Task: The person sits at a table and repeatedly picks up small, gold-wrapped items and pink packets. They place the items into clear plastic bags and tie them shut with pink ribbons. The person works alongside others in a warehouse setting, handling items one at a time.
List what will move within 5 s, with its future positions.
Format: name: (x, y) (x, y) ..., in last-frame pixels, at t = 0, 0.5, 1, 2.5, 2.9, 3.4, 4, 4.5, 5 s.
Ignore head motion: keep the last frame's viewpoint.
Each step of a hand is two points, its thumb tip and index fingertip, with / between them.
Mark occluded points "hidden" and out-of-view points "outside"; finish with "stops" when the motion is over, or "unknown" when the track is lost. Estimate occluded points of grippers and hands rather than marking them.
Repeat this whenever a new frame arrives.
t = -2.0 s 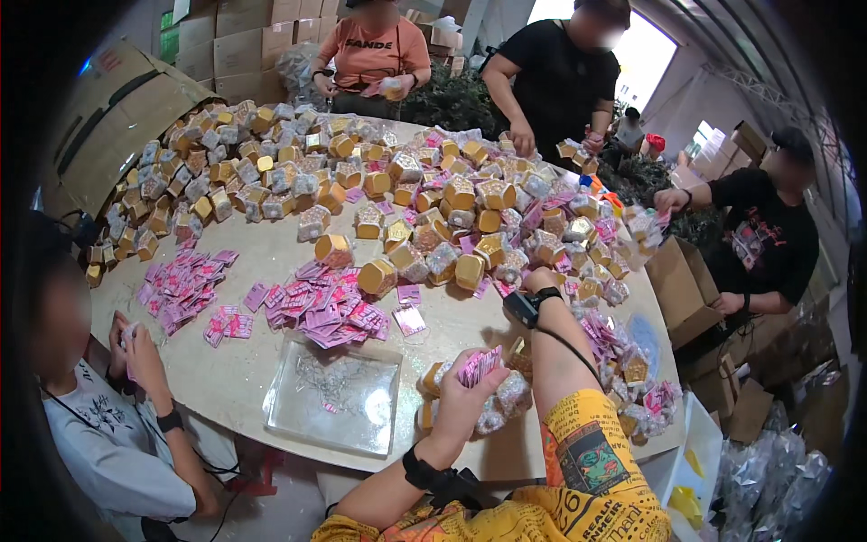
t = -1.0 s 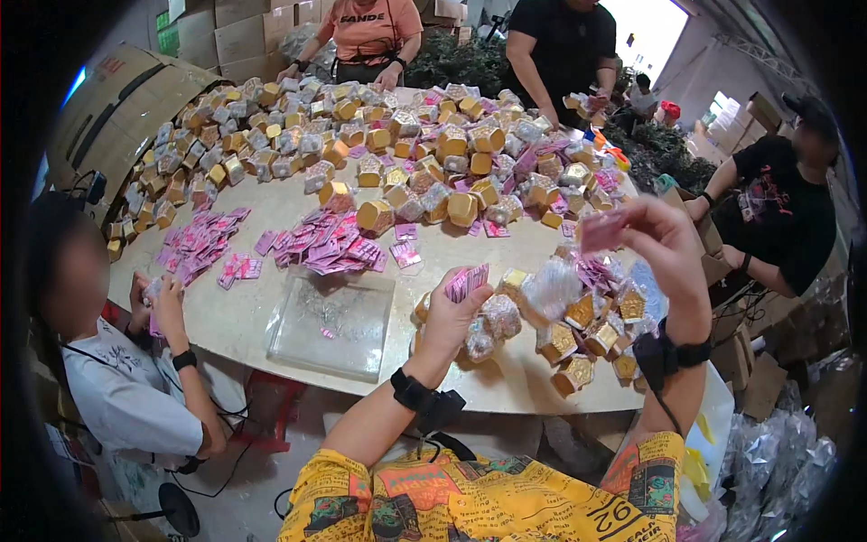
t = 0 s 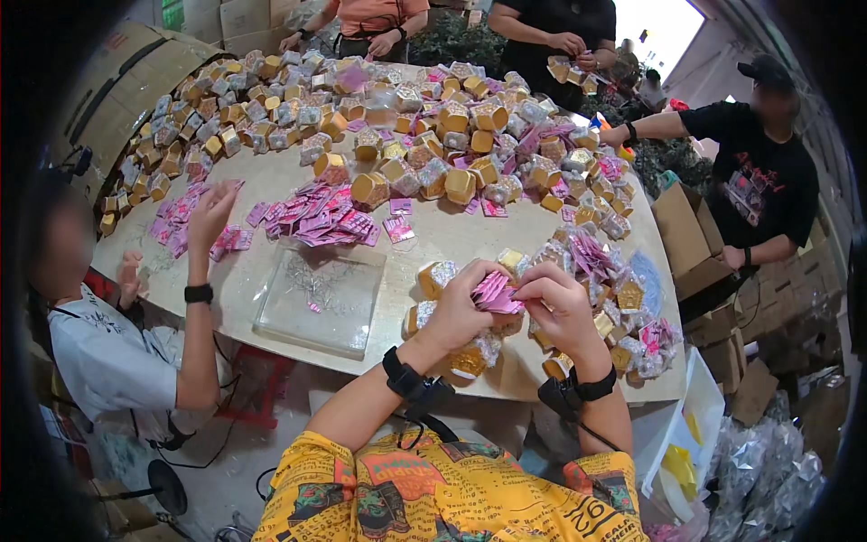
bunch of gold house ornaments with pink tags: (480, 328) (482, 324) (470, 336) (484, 331) (484, 337) (502, 324) (499, 326) (495, 325) (489, 323)
left hand: (513, 312)/(507, 277) (504, 299)/(509, 274) (493, 286)/(499, 272) (502, 305)/(512, 287) (510, 309)/(513, 291) (504, 289)/(510, 282) (494, 286)/(501, 288) (491, 281)/(499, 283) (487, 265)/(496, 268)
right hand: (526, 303)/(523, 295) (512, 300)/(508, 277) (478, 309)/(480, 259) (514, 303)/(521, 289) (503, 306)/(523, 282) (689, 268)/(690, 268) (639, 297)/(641, 292) (663, 276)/(662, 276) (659, 231)/(657, 232)

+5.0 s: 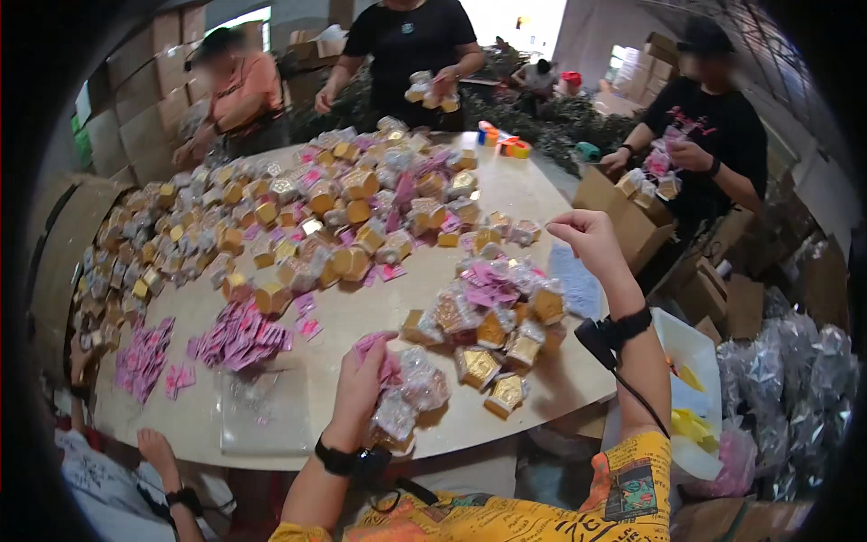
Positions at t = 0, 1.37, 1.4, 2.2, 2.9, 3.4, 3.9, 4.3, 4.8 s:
left hand: (382, 339)/(396, 336) (395, 340)/(403, 347) (396, 340)/(404, 347) (399, 340)/(407, 342) (401, 339)/(409, 345) (404, 344)/(412, 347) (405, 344)/(413, 349) (408, 344)/(420, 328) (402, 359)/(410, 352)
right hand: (551, 228)/(551, 230) (407, 341)/(407, 334) (408, 341)/(407, 333) (397, 340)/(393, 337) (404, 342)/(399, 343) (404, 341)/(404, 345) (409, 352)/(407, 350) (410, 352)/(406, 346) (397, 341)/(398, 338)

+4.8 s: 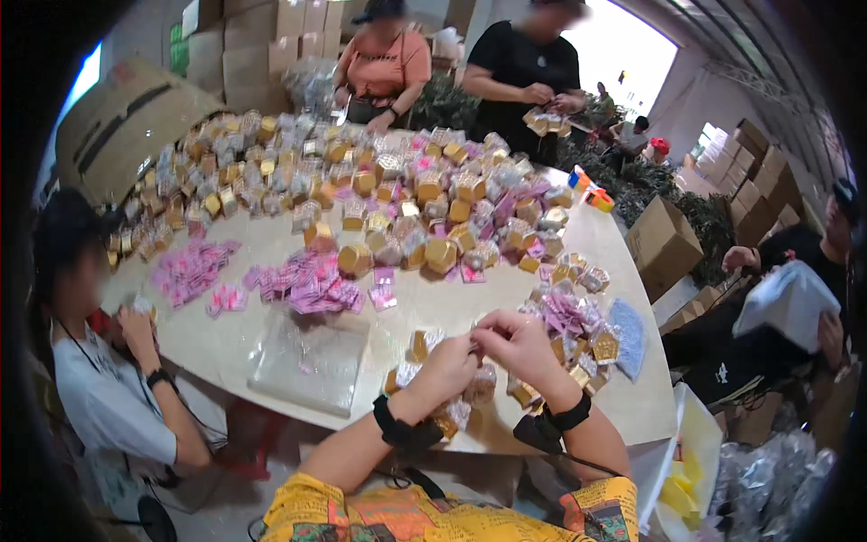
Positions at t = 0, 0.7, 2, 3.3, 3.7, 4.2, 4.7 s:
bunch of gold house ornaments with pink tags: (458, 393) (471, 385) (493, 373) (498, 376) (492, 377) (485, 382) (484, 380)
left hand: (471, 354)/(478, 351) (475, 334)/(485, 336) (494, 309)/(504, 315) (518, 305)/(524, 309) (517, 317)/(525, 324) (499, 317)/(498, 317) (492, 319)/(500, 318)
right hand: (479, 334)/(479, 333) (484, 316)/(485, 317) (548, 320)/(551, 315) (529, 306)/(527, 303) (521, 310)/(515, 308) (566, 290)/(565, 294) (513, 319)/(514, 310)

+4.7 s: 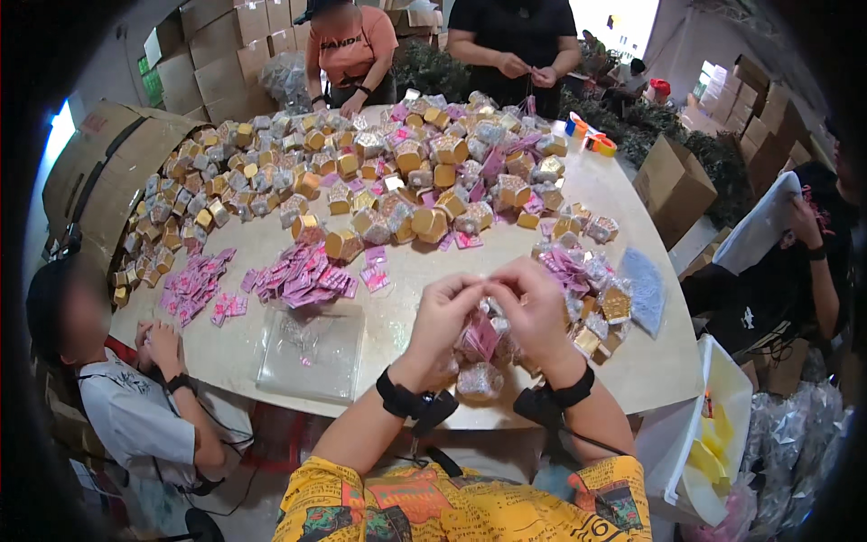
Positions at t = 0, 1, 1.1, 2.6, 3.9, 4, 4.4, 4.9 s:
bunch of gold house ornaments with pink tags: (478, 355) (476, 361) (477, 361) (536, 241) (702, 344) (701, 341) (688, 315) (684, 309)
left hand: (481, 288)/(490, 286) (472, 295)/(478, 300) (472, 294)/(478, 299) (402, 301)/(404, 282) (446, 357)/(452, 356) (450, 359)/(455, 358) (442, 363)/(447, 363) (432, 368)/(437, 368)
right hand: (500, 285)/(501, 276) (497, 305)/(486, 280) (498, 306)/(488, 281) outside (769, 205)/(765, 210) (765, 213)/(760, 216) (719, 272)/(716, 276) (661, 302)/(664, 296)

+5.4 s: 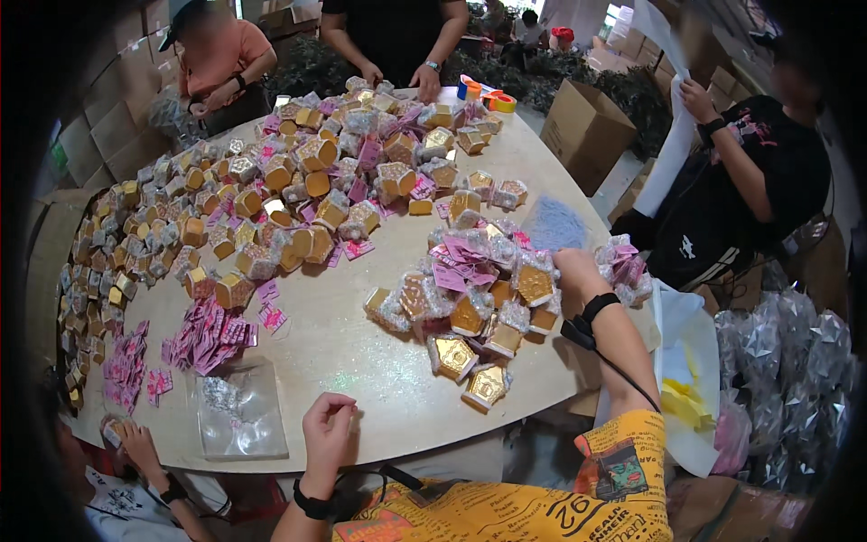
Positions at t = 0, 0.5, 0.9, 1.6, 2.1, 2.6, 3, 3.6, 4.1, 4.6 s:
clear bag of pale blue strings: (555, 228) (554, 214) (552, 208) (467, 213) (376, 356) (381, 379) stops
large cluster of tagged gold house ornaments: (467, 301) (467, 301) (467, 301) (507, 322) (494, 304) stops
small bunch of gold house ornaments with pink tags: hidden hidden hidden hidden (467, 207) (467, 207) (463, 213) (360, 312) (311, 305) (251, 325)
left hand: (348, 408)/(351, 405) (351, 409)/(355, 406) (378, 403)/(349, 362) (508, 343)/(487, 281) (442, 469)/(448, 448) (385, 434)/(380, 421) (371, 436)/(369, 424) (311, 299)/(339, 288) (271, 340)/(322, 306) (276, 369)/(278, 334)
right hand: (564, 279)/(561, 271) (570, 237)/(568, 237) (573, 232)/(570, 229) (558, 281)/(556, 276) (442, 399)/(442, 392) (451, 252)/(451, 226) (457, 218)/(472, 200) (364, 329)/(335, 275) (305, 292)/(287, 256) (498, 192)/(504, 185)

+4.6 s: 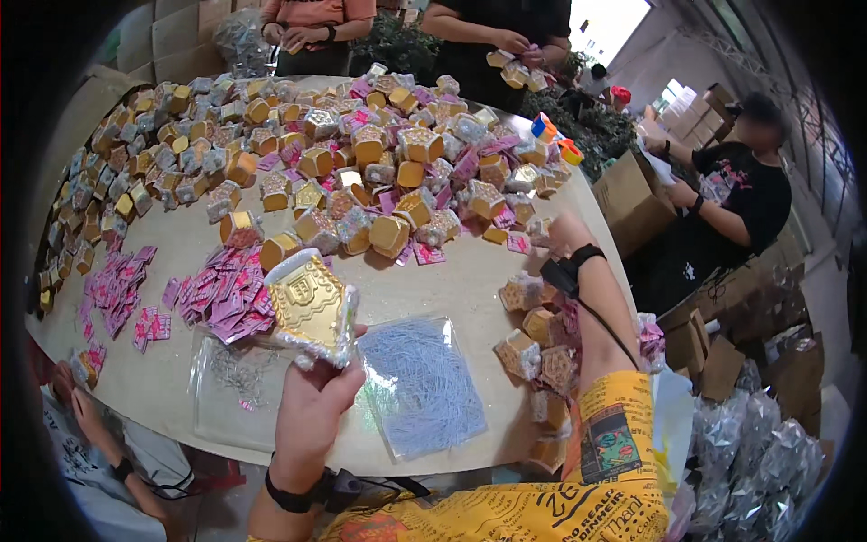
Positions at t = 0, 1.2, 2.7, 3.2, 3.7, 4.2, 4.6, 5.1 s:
small bunch of gold house ornaments with pink tags: (312, 309) (349, 339) (458, 352) (445, 332) (434, 325) (445, 369) (436, 365) (447, 381)
left hand: (357, 375)/(360, 334) (340, 333)/(373, 352) (499, 295)/(477, 231) (461, 269)/(447, 256) (448, 263)/(439, 254) (476, 328)/(479, 314) (470, 338)/(470, 319) (451, 321)/(473, 306)
right hand: (552, 239)/(557, 234) (606, 190)/(605, 189) (492, 270)/(492, 253) (469, 285)/(472, 236) (478, 278)/(475, 242) (514, 293)/(494, 284) (512, 290)/(511, 281) (484, 317)/(481, 313)

